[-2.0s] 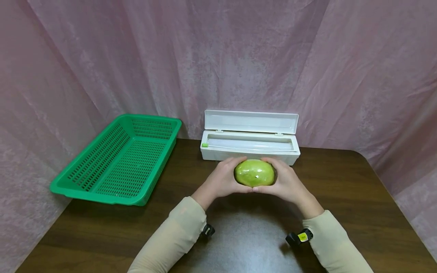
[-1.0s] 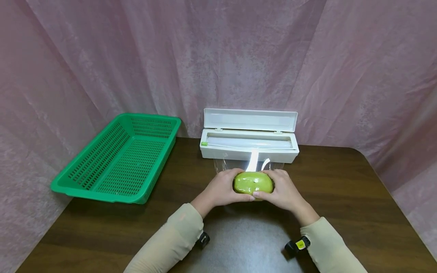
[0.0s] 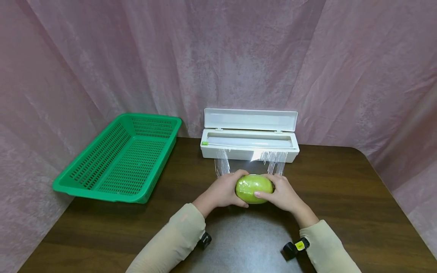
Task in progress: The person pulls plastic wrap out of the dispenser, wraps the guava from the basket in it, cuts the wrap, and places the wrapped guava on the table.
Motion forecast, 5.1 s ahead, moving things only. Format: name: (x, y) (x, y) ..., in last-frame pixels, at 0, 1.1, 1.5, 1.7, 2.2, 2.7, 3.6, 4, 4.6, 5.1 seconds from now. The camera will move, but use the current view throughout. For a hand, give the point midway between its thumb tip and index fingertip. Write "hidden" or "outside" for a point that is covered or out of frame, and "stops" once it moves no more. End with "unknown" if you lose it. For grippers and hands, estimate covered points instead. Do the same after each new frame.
green guava: (254, 189) (254, 184) (253, 185) (253, 186) (253, 182) (253, 179) (252, 175) (251, 171) stops
clear plastic wrap sheet: (250, 165) (248, 162) (248, 162) (247, 162) (247, 161) (248, 159) (245, 156) (244, 154) stops
left hand: (247, 190) (248, 182) (248, 183) (247, 186) (248, 183) (248, 180) (245, 176) (245, 172) (244, 168) (245, 167)
right hand: (254, 184) (252, 185) (251, 185) (251, 185) (250, 182) (251, 179) (251, 175) (251, 170) (251, 168) (254, 166)

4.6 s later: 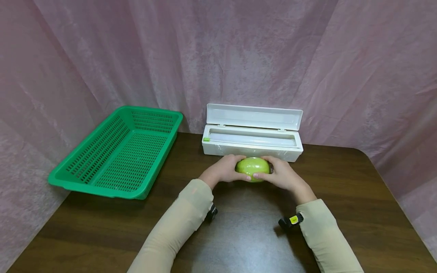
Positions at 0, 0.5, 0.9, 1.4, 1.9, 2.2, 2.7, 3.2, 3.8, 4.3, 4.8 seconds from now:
green guava: (253, 168) (253, 168) (253, 171) (251, 175) (251, 178) (247, 178) stops
clear plastic wrap sheet: (252, 152) (252, 152) (252, 153) (247, 156) (244, 159) (227, 169) stops
left hand: (247, 167) (247, 166) (244, 166) (228, 154) (212, 146) (208, 141) stops
right hand: (254, 166) (256, 165) (256, 170) (256, 168) (249, 166) (245, 162) (234, 155) (229, 153) (224, 147) (215, 143) (209, 141)

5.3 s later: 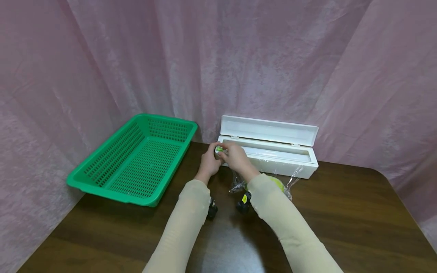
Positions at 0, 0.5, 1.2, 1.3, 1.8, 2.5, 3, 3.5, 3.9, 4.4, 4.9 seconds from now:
right hand: (216, 149) (218, 149) (222, 150) (222, 150) (223, 150) (225, 150) (225, 150) (227, 150) stops

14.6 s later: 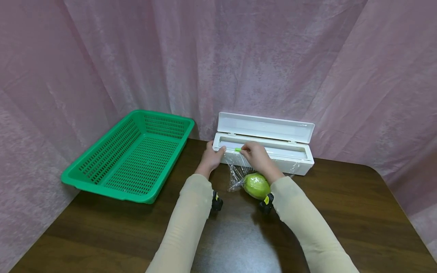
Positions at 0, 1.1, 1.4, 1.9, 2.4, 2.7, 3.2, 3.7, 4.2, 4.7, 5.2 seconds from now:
small green cutter slider: (238, 149) (239, 150) (239, 150) (239, 150) (240, 150) (240, 150) (241, 150) (244, 151) (244, 151) stops

